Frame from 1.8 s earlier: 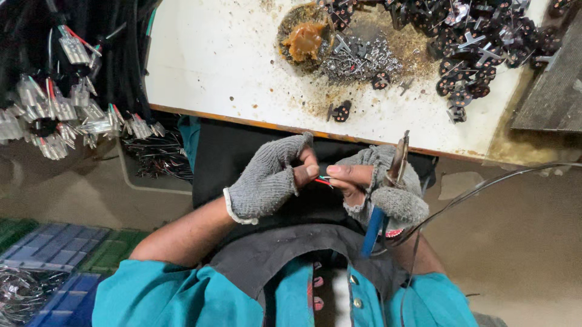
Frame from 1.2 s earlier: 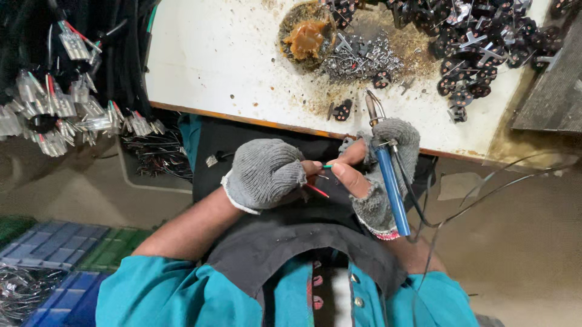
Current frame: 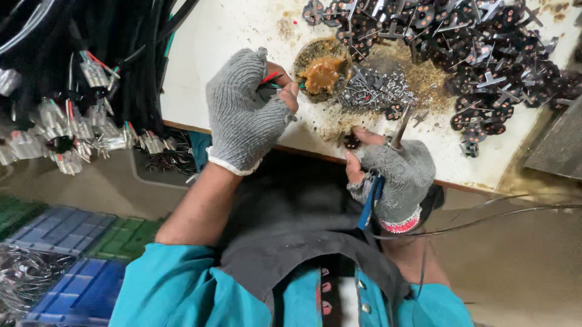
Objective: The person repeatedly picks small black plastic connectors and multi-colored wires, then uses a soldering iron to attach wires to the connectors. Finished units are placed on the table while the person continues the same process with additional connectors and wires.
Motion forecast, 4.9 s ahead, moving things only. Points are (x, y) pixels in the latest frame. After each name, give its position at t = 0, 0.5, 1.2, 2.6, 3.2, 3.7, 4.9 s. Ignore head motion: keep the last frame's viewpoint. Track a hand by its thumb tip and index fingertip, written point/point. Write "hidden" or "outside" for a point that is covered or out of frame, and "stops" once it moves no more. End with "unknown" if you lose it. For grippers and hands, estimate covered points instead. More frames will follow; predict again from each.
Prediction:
blue-handled soldering iron: (382, 173) (377, 170) (382, 207) (380, 205) (365, 198) (386, 186) (395, 166)
black cable with red and green wires: (264, 84) (272, 124) (316, 154) (319, 153) stops
left hand: (289, 89)/(277, 86) (299, 116)/(288, 119) (328, 164)/(327, 151) (333, 160)/(325, 146) stops
right hand: (350, 153)/(361, 160) (331, 154)/(355, 144) (356, 201)/(366, 175) (363, 192)/(362, 175) (349, 189)/(350, 188) (361, 178)/(374, 166) (345, 163)/(370, 148)

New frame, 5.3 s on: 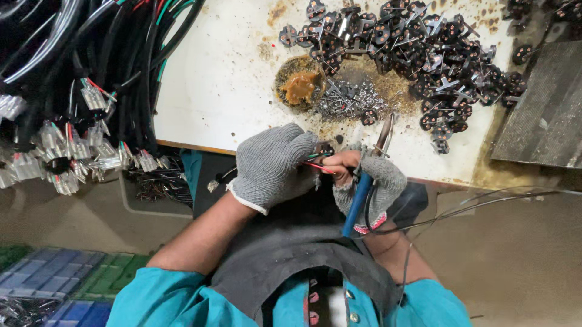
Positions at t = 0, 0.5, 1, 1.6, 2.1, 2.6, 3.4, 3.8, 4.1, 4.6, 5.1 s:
blue-handled soldering iron: (368, 175) (364, 178) (370, 175) (373, 184) (378, 186) (373, 197) (349, 138) (365, 148) (368, 163) stops
black cable with red and green wires: (306, 161) (288, 162) (291, 164) (313, 172) (308, 183) (302, 187) (237, 78) (224, 96) (238, 91) (240, 89) (236, 86)
small round black connector: (325, 150) (328, 150) (331, 153) (326, 159) (323, 161) (311, 151) (250, 40) (237, 58) (251, 49) (249, 48) (247, 45)
left hand: (318, 172)/(314, 151) outside (235, 292)/(237, 257) (315, 182)/(305, 173) (311, 194)/(307, 185) (314, 194)/(307, 185) (258, 71)/(251, 78) (249, 88)/(237, 94) (266, 94)/(253, 94) (267, 90)/(254, 90) (267, 88)/(253, 86)
right hand: (332, 163)/(348, 155) (329, 161)/(337, 162) (327, 163)/(331, 166) (360, 175)/(342, 167) (335, 177)/(345, 182) (323, 189)/(337, 184) (320, 129)/(334, 115) (332, 130)/(340, 118) (333, 147)/(338, 137) (332, 148)/(343, 140) (333, 151)/(349, 142)

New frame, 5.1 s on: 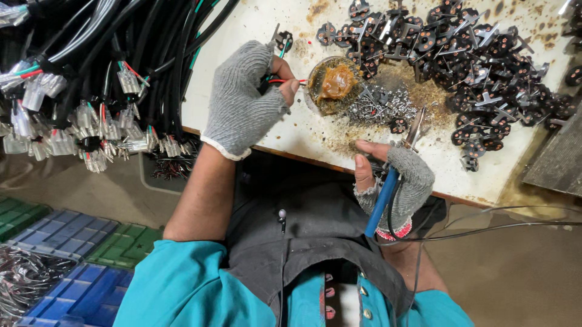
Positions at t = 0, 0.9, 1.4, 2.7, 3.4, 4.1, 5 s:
blue-handled soldering iron: (395, 172) (393, 181) (388, 188) (365, 176) (372, 207) (368, 207) (366, 212)
black cable with red and green wires: (267, 81) (275, 161) (324, 187) (321, 153) (326, 153) stops
small round black connector: (284, 40) (305, 133) (354, 174) (333, 152) stops
left hand: (299, 86)/(285, 82) (289, 171)/(283, 165) (324, 214)/(320, 198) (320, 165)/(319, 159) (327, 165)/(324, 150) (331, 158)/(329, 148) (331, 159)/(328, 149)
right hand: (358, 157)/(376, 150) (349, 165)/(363, 154) (348, 179)/(355, 169) (335, 162)/(342, 152) (348, 199)/(354, 187) (346, 201)/(349, 187) (351, 199)/(352, 193)

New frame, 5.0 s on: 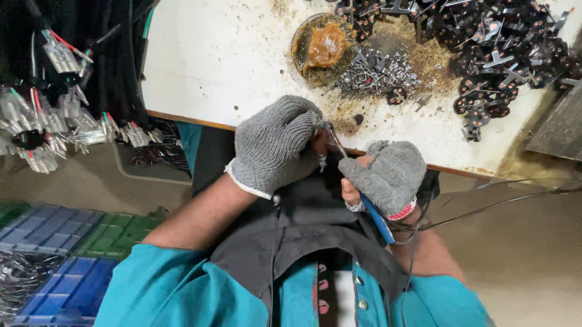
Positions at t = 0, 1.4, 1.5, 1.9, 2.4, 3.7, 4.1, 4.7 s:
blue-handled soldering iron: (360, 189) (416, 153) (379, 157) (383, 147) (370, 152) (381, 142) (385, 143) (386, 142)
black cable with red and green wires: (317, 134) (315, 133) (315, 133) (314, 133) (316, 133) hidden outside outside
small round black connector: (397, 95) hidden hidden hidden (362, 113) (359, 115) (350, 121) (349, 121)
right hand: (344, 177)/(344, 170) (372, 126)/(400, 116) (356, 136)/(373, 126) (359, 125)/(365, 116) (356, 130)/(352, 125) (378, 118)/(376, 102) (342, 128)/(363, 113) (339, 132)/(365, 116)

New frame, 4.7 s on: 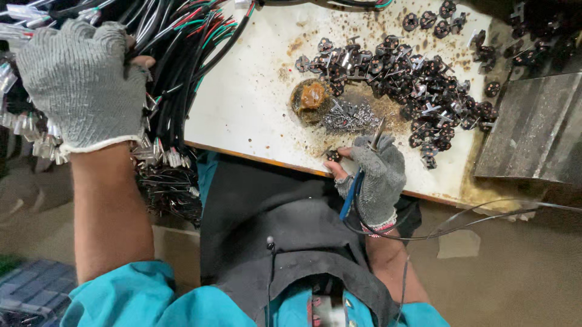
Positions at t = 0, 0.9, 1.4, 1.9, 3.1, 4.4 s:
blue-handled soldering iron: (363, 171) (385, 209) (377, 214) (374, 216) (370, 204) (367, 176)
black cable with red and green wires: hidden (300, 206) (307, 202) (307, 202) (300, 198) (261, 116)
left hand: (132, 79)/(116, 67) (275, 219)/(277, 202) (314, 210)/(311, 202) (313, 209)/(309, 203) (309, 206)/(308, 199) (280, 117)/(271, 114)
right hand: (327, 165)/(345, 151) (341, 203)/(343, 198) (331, 209)/(341, 208) (328, 206)/(334, 202) (325, 203)/(333, 198) (340, 161)/(344, 156)

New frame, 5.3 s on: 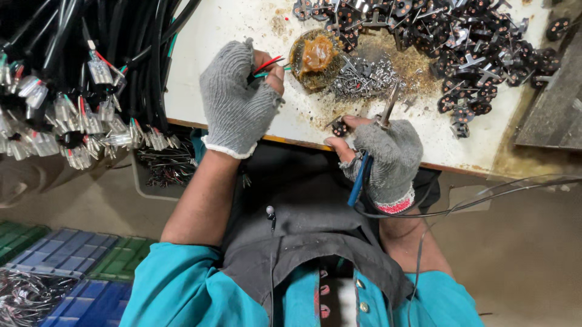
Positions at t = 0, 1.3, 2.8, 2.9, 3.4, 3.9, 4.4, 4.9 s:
blue-handled soldering iron: (372, 150) (375, 186) (367, 190) (366, 189) (419, 160) (387, 145) (391, 151) (398, 151)
black cable with red and green wires: (254, 74) (319, 136) (322, 137) (322, 136) (322, 135) (322, 138) (322, 140) (321, 150)
left hand: (276, 71)/(266, 70) (326, 138)/(320, 136) (329, 141)/(324, 133) (329, 139)/(324, 132) (327, 135)/(324, 129) (329, 143)/(325, 131) (332, 148)/(326, 133) (330, 161)/(325, 151)
right hand: (332, 140)/(350, 123) (353, 174)/(359, 161) (350, 176)/(358, 179) (350, 180)/(355, 171) (391, 168)/(418, 131) (352, 143)/(384, 125) (341, 138)/(378, 128) (343, 151)/(366, 138)

